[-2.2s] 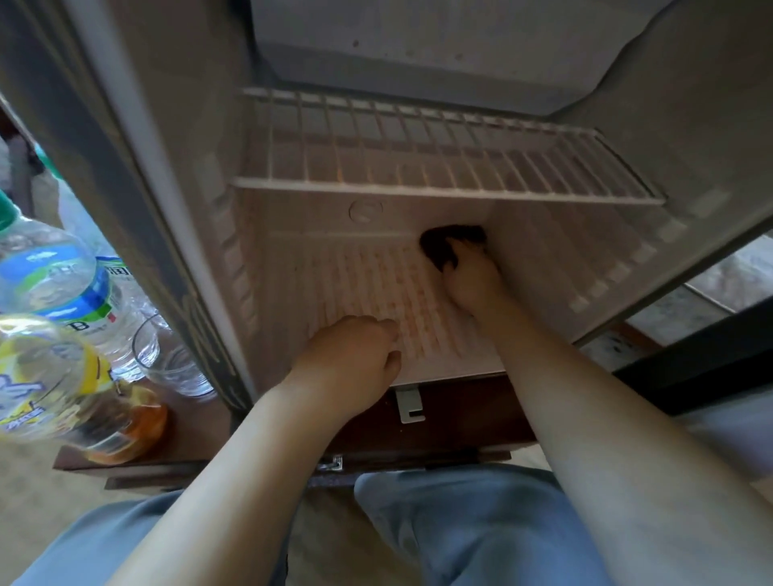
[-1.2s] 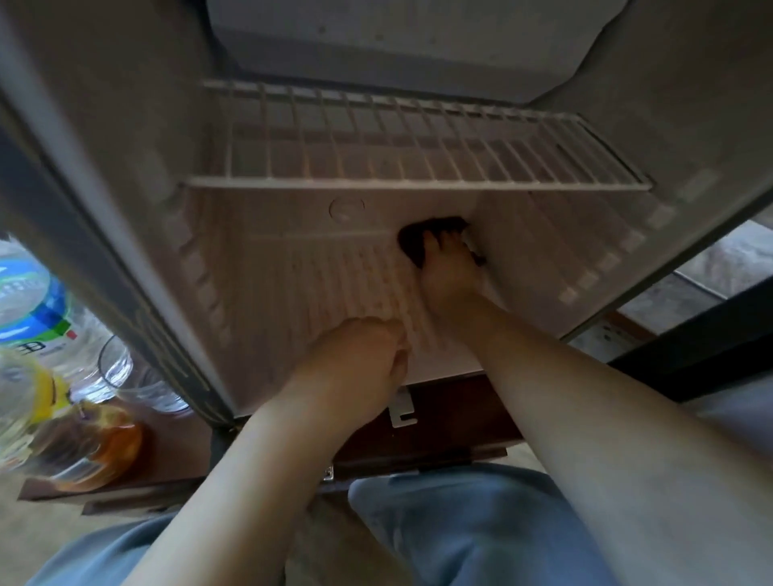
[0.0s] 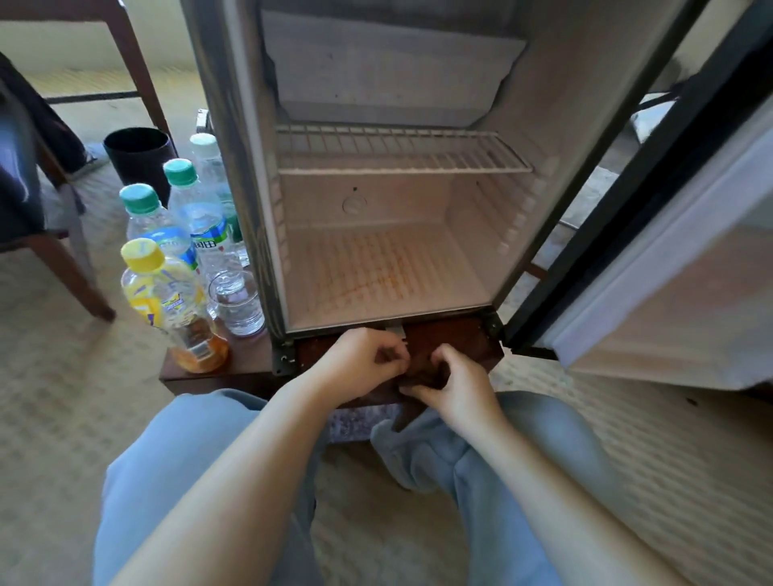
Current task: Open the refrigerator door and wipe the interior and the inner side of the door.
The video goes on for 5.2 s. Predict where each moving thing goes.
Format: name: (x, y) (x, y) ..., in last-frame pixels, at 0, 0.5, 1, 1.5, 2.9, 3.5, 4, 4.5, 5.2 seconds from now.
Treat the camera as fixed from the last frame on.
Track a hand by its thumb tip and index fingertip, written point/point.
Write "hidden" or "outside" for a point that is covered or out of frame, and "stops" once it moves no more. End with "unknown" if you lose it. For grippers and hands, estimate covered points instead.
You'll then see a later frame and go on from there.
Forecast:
dark brown cloth: (422, 381) (400, 431) (396, 373) (431, 336) (443, 369) (411, 350) (424, 276) (406, 232) (416, 294)
left hand: (406, 363)/(409, 364) (357, 343)/(365, 347) (360, 337)/(368, 340) (383, 325)/(385, 325) (363, 352)/(368, 349) (326, 350)/(333, 341) (355, 307)/(360, 301) (374, 288)/(373, 292) (371, 299)/(365, 304)
right hand: (398, 392)/(426, 370) (415, 396)/(395, 378) (432, 379)/(404, 354) (466, 323)/(437, 298) (452, 363)/(442, 348) (450, 309)/(439, 296) (413, 289)/(428, 268) (398, 234)/(404, 220) (412, 299)/(416, 273)

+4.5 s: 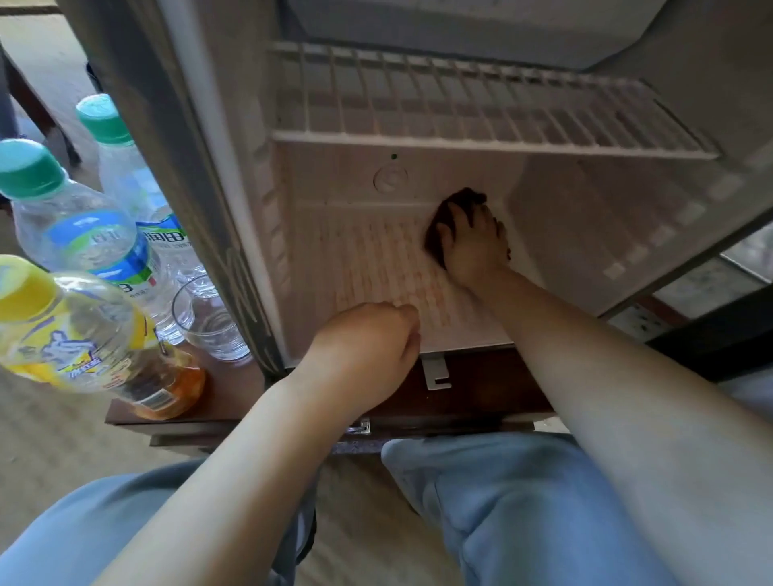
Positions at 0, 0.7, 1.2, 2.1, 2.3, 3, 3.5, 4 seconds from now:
dark brown cloth: (455, 221) (468, 317) (442, 228) (431, 233) (430, 232) (434, 265) (428, 283) (430, 250)
left hand: (417, 322)/(413, 320) (411, 340)/(401, 338) (422, 324)/(415, 325) (397, 328)/(388, 328) (400, 324)/(391, 324) (406, 325)/(398, 313) (410, 330)/(400, 318) (382, 339)/(377, 313)
right hand: (446, 224)/(454, 203) (463, 326)/(469, 286) (435, 233)/(437, 206) (427, 237)/(428, 213) (425, 236)/(425, 217) (433, 266)/(429, 244) (424, 288)/(416, 262) (430, 247)/(426, 230)

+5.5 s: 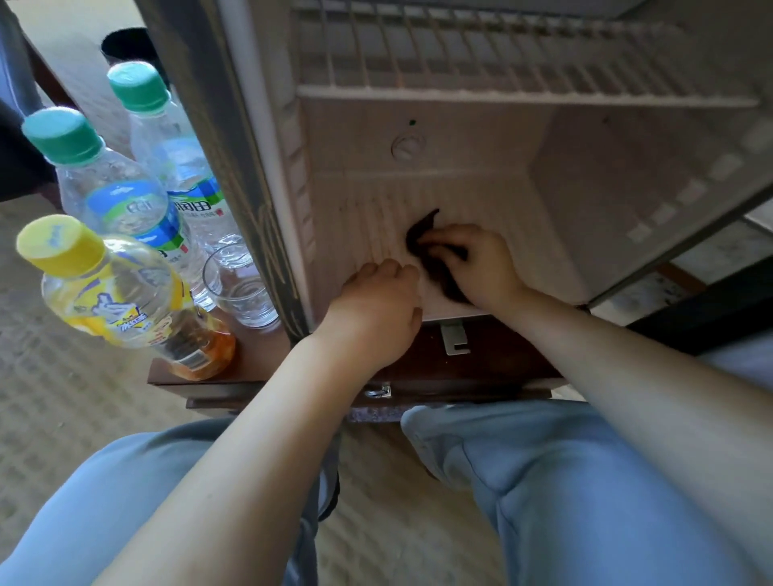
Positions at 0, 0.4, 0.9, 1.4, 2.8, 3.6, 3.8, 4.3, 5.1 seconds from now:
dark brown cloth: (435, 253) (516, 268) (379, 310) (504, 273) (381, 253) (478, 266) (437, 243) (413, 209) (394, 190)
left hand: (419, 298)/(415, 267) (399, 314)/(395, 276) (344, 354)/(337, 320) (351, 331)/(348, 302) (324, 348)/(321, 335) (370, 331)/(371, 318) (393, 312)/(391, 289) (396, 316)/(391, 297) (394, 316)/(388, 294)
right hand: (435, 249)/(418, 238) (512, 263)/(508, 248) (339, 338)/(325, 315) (508, 271)/(508, 256) (329, 276)/(316, 253) (433, 281)/(435, 246) (404, 259)/(392, 232) (384, 224)/(372, 206) (369, 199)/(357, 183)

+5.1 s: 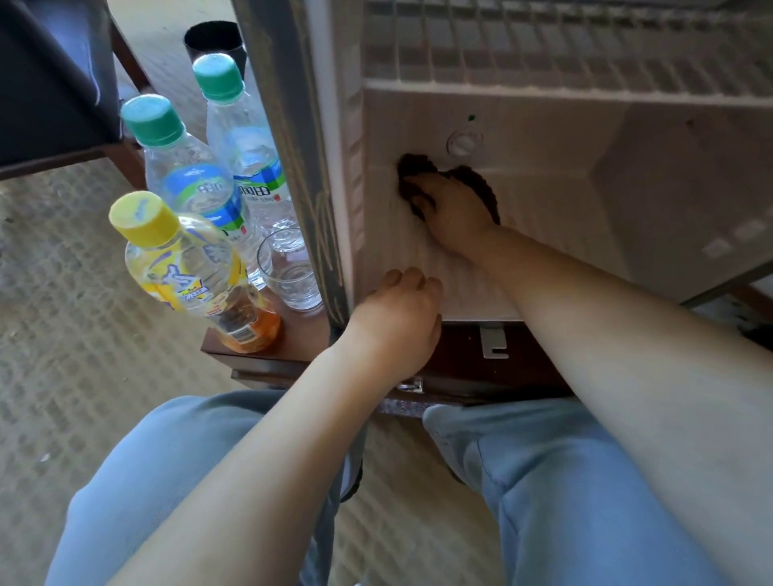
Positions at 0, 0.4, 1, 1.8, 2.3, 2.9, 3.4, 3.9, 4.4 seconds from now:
dark brown cloth: (444, 186) (455, 261) (427, 186) (583, 275) (507, 192) (519, 278) (500, 213) (464, 292) (442, 200)
left hand: (433, 312)/(429, 290) (432, 328)/(430, 300) (409, 318)/(414, 297) (432, 317)/(441, 296) (431, 300)/(437, 278) (435, 312)/(436, 291) (420, 297)/(419, 277) (411, 339)/(415, 306) (416, 318)/(420, 287)
right hand: (419, 193)/(408, 177) (430, 287)/(409, 264) (403, 199)/(389, 186) (543, 289)/(554, 258) (470, 197)/(471, 177) (485, 291)/(479, 257) (468, 216)/(464, 192) (433, 309)/(421, 272) (418, 207)/(409, 183)

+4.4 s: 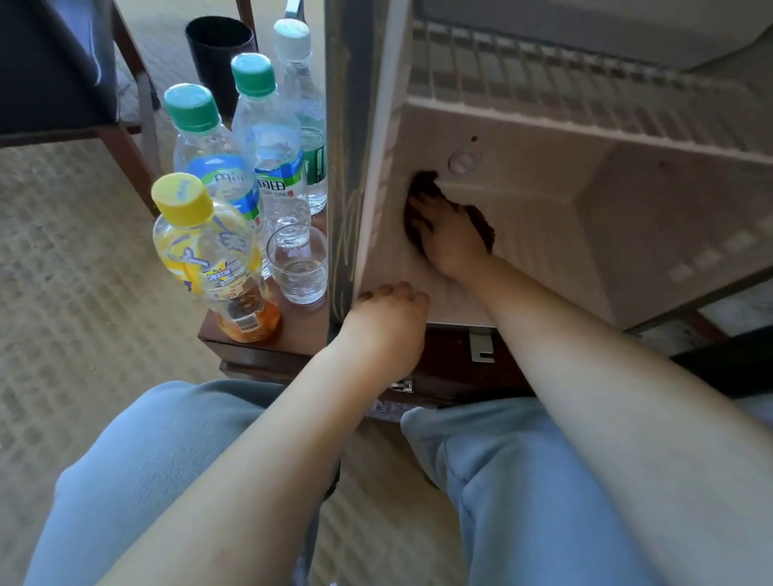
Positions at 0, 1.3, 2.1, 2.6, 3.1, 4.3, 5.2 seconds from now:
dark brown cloth: (442, 211) (454, 343) (469, 307) (410, 313) (524, 316) (396, 296) (592, 350)
left hand: (414, 318)/(419, 290) (392, 381)/(417, 334) (354, 358)/(350, 330) (366, 359)/(365, 337) (384, 362)/(377, 337) (337, 363)/(330, 354) (528, 338)/(528, 317)
right hand: (420, 216)/(412, 193) (490, 307)/(479, 305) (453, 323)/(453, 290) (377, 336)/(369, 296) (517, 324)/(521, 289) (384, 336)/(388, 308) (565, 369)/(578, 354)

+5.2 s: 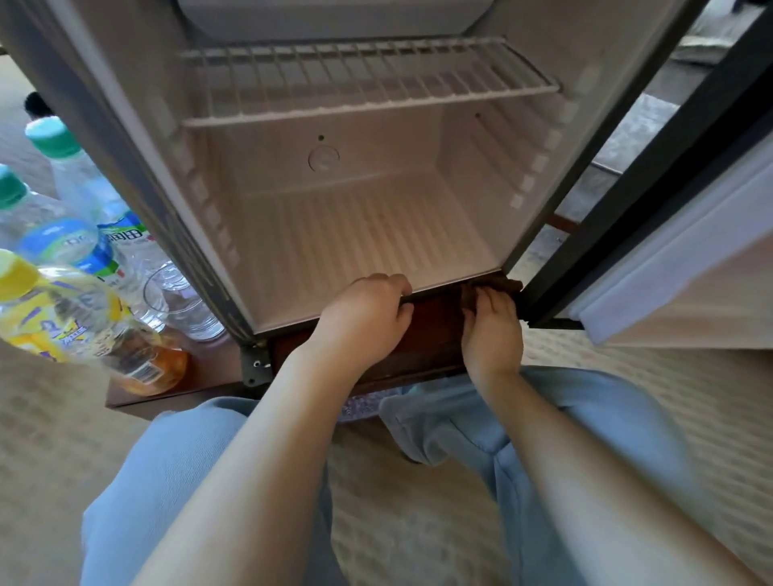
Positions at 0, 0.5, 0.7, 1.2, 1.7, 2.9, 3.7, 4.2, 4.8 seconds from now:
dark brown cloth: (487, 289) (438, 296) (487, 277) (384, 282) (356, 283) (305, 276) (463, 217) (428, 203) (468, 236)
left hand: (410, 296)/(409, 278) (380, 310)/(381, 293) (370, 306)/(370, 289) (336, 301)/(337, 285) (302, 297)/(306, 284) (250, 350)/(260, 339) (397, 282)/(392, 279) (392, 247)/(385, 243) (427, 222)/(424, 225)
right hand: (471, 313)/(478, 296) (431, 323)/(431, 315) (485, 286)/(484, 280) (390, 297)/(385, 282) (348, 307)/(335, 290) (276, 316)/(263, 299) (471, 223)/(466, 199) (413, 211)/(413, 195) (424, 242)/(417, 244)

